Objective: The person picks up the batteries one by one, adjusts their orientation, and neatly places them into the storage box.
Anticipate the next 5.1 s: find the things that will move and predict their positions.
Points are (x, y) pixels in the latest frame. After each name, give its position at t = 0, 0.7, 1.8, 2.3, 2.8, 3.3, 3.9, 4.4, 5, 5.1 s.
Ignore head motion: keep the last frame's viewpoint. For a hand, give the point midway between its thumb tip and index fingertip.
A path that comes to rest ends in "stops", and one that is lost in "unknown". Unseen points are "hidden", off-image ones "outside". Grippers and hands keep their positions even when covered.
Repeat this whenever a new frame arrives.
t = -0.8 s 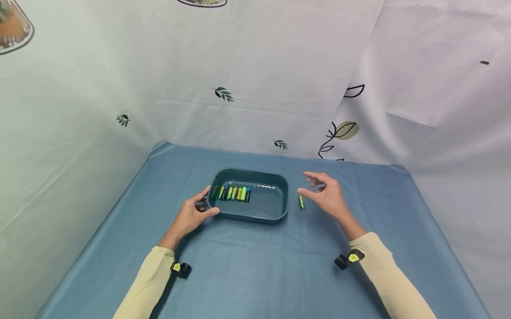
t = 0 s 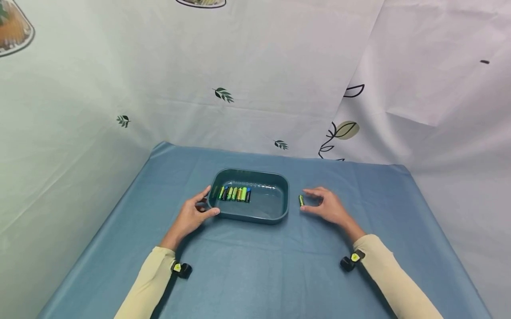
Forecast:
green and yellow battery: (301, 201) (302, 201) (304, 198) (308, 189) (300, 185) (286, 180) (269, 178) (258, 181) (255, 186) (255, 187)
right hand: (300, 201) (299, 203) (301, 201) (304, 192) (297, 187) (282, 183) (265, 180) (254, 182) (250, 188) (249, 188)

